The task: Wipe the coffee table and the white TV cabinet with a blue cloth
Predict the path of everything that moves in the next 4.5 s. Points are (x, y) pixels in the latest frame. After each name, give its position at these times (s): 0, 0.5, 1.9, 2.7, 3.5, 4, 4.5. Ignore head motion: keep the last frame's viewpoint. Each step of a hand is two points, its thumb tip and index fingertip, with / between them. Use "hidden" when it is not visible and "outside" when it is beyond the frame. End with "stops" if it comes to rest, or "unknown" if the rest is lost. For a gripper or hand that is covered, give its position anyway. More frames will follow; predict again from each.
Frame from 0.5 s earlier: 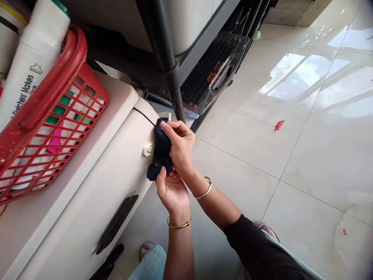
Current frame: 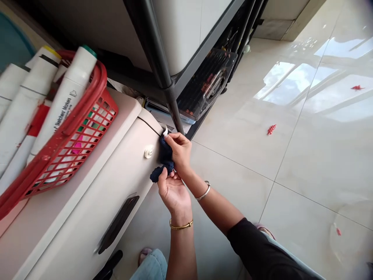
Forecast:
dark blue cloth: (164, 159) (157, 154) (153, 157) (136, 203) (117, 170) (132, 178) (151, 163)
left hand: (163, 167)/(167, 175) (160, 171)/(165, 179) (154, 171)/(157, 178) (111, 231)/(99, 217) (143, 172)/(124, 176) (152, 179)/(139, 177) (166, 168)/(155, 162)
right hand: (161, 129)/(164, 134) (160, 131)/(163, 135) (155, 134)/(158, 138) (183, 154)/(185, 159) (105, 174)/(101, 145) (131, 181)/(127, 169) (149, 162)/(149, 146)

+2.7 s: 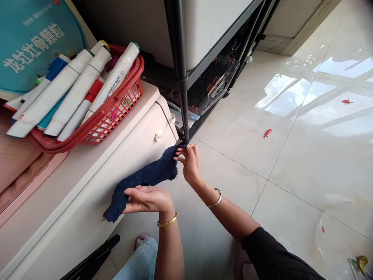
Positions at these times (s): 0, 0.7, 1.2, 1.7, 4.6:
dark blue cloth: (147, 176) (132, 148) (141, 160) (158, 150) (157, 148)
left hand: (129, 190)/(118, 181) (153, 153)/(137, 154) (158, 163)/(147, 161) (170, 156)/(161, 150) (171, 156)/(156, 146)
right hand: (188, 143)/(188, 148) (122, 150)/(122, 126) (141, 161)/(137, 152) (156, 149)/(158, 135) (162, 150)/(161, 137)

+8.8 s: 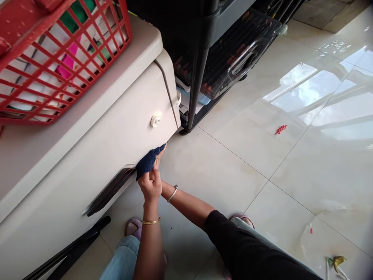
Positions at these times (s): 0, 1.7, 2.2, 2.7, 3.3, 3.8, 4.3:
dark blue cloth: (147, 162) (141, 167) (152, 153) (151, 142) (159, 153) (146, 139) (95, 163)
left hand: (155, 168)/(154, 163) (147, 181)/(152, 175) (159, 177)/(155, 161) (167, 169)/(147, 157) (166, 173)/(155, 163) (164, 171)/(139, 158) (130, 209)/(74, 206)

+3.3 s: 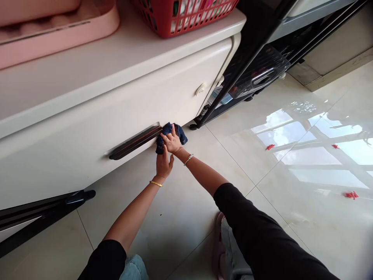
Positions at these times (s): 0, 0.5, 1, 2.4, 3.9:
dark blue cloth: (170, 135) (178, 108) (165, 91) (104, 168) (83, 174)
left hand: (174, 155)/(165, 143) (186, 141)/(168, 122) (174, 145)/(141, 117) (120, 196)/(88, 186) (111, 197)/(68, 190)
right hand: (161, 139)/(157, 135) (164, 111)/(167, 97) (156, 101)/(161, 71) (97, 179)/(80, 184) (80, 188)/(63, 182)

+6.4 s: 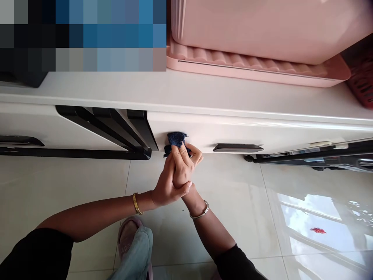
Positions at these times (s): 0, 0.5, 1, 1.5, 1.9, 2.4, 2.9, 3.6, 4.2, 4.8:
dark blue cloth: (177, 142) (175, 139) (172, 133) (186, 144) (186, 144) (191, 144) (210, 164) (184, 174) (172, 177) (180, 176)
right hand: (171, 154)/(163, 140) (173, 153)/(164, 139) (171, 150)/(161, 139) (186, 152)/(179, 143) (188, 152)/(180, 142) (189, 154)/(186, 139) (215, 164)/(233, 138) (207, 180)/(205, 173) (197, 191)/(192, 178) (215, 180)/(205, 173)

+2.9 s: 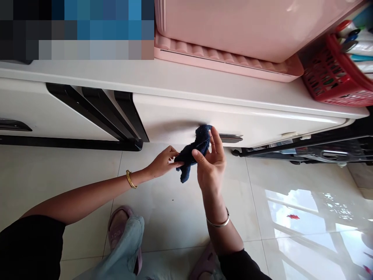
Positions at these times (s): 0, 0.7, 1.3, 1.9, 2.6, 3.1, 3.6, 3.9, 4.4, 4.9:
dark blue cloth: (194, 151) (171, 161) (161, 166) (168, 165) (183, 121) (162, 142) (171, 127) (166, 138) (167, 139) (180, 123)
left hand: (184, 161)/(180, 160) (151, 141)/(150, 145) (142, 169)/(146, 159) (146, 160)/(150, 154) (173, 138)/(177, 127) (155, 149)/(158, 144) (166, 143)/(166, 135) (163, 148)/(165, 141) (163, 149)/(168, 139) (169, 142)/(171, 128)
right hand: (196, 148)/(212, 126) (191, 166)/(191, 161) (184, 179)/(180, 168) (200, 167)/(192, 162) (171, 134)/(178, 117) (163, 149)/(161, 140) (161, 141)/(159, 126) (162, 147)/(163, 133) (168, 147)/(168, 132) (188, 132)/(204, 117)

